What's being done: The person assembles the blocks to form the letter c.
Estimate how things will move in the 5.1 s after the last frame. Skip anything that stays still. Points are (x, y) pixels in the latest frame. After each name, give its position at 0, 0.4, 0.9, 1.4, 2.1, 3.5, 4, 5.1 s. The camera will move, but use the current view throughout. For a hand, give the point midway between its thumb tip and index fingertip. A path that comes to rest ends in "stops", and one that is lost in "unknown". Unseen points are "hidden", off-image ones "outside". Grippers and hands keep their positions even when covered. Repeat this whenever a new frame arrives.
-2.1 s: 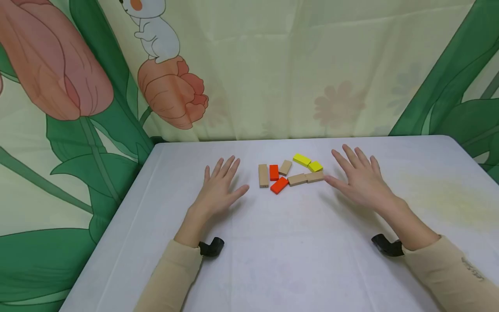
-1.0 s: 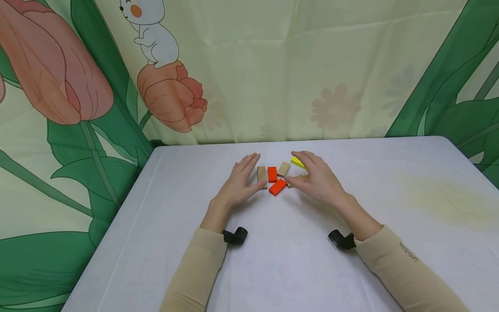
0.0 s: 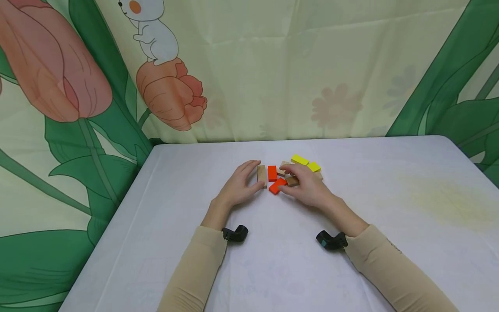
red block: (277, 185) (277, 185) (277, 186) (275, 190) (277, 193) (274, 195) stops
right hand: (283, 179) (281, 185) (278, 189) (277, 193) (280, 195) (276, 199) stops

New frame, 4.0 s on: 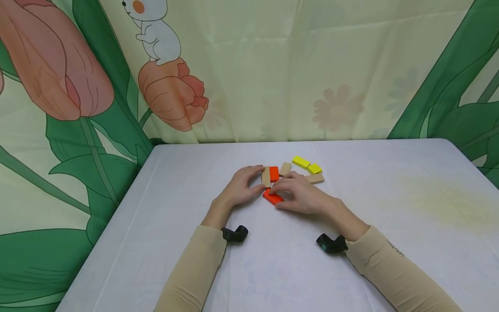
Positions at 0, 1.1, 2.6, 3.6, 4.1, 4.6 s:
red block: (274, 173) (274, 173) (275, 174) (275, 168) (272, 158) (272, 158)
right hand: (275, 202) (275, 200) (276, 176) (276, 170) (275, 160) (274, 160)

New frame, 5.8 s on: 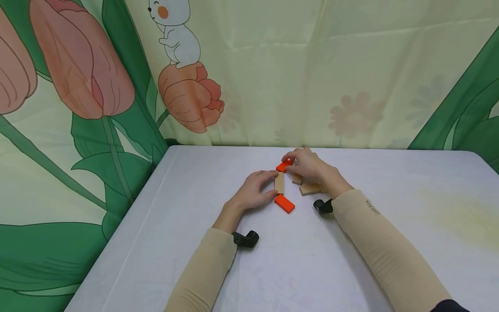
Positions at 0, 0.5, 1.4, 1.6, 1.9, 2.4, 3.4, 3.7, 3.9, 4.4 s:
right hand: (287, 166) (286, 166) (289, 166) (289, 166) (290, 164) (299, 164) (312, 186) (314, 190) stops

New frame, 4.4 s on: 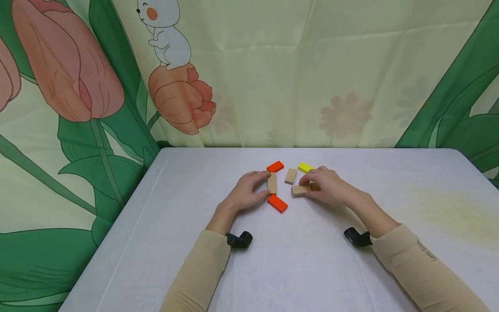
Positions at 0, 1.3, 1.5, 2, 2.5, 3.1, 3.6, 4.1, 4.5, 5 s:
plain wooden block: (301, 191) (299, 211) stops
right hand: (307, 192) (305, 214) (304, 216) (302, 216) (303, 209) (310, 195) (316, 190) (319, 189) (320, 190) (318, 195)

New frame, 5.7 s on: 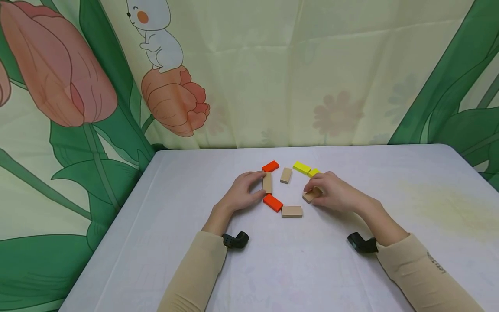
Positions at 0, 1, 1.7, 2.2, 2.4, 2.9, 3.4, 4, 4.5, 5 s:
right hand: (312, 199) (312, 202) (310, 209) (310, 210) (310, 210) (309, 209) (311, 200) (319, 184) (319, 174) (319, 175)

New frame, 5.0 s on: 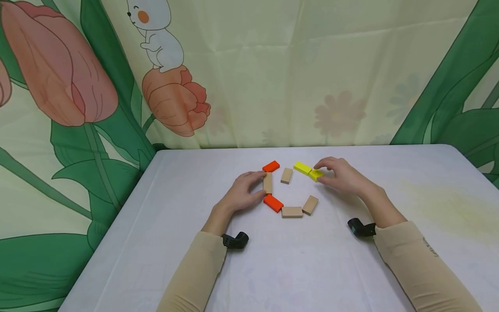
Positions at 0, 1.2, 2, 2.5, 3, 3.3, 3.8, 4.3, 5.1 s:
yellow block: (316, 175) (315, 181) (314, 187) stops
right hand: (320, 175) (321, 182) (321, 187) (321, 190) (321, 191) (320, 191) (321, 190) (321, 191) (320, 182)

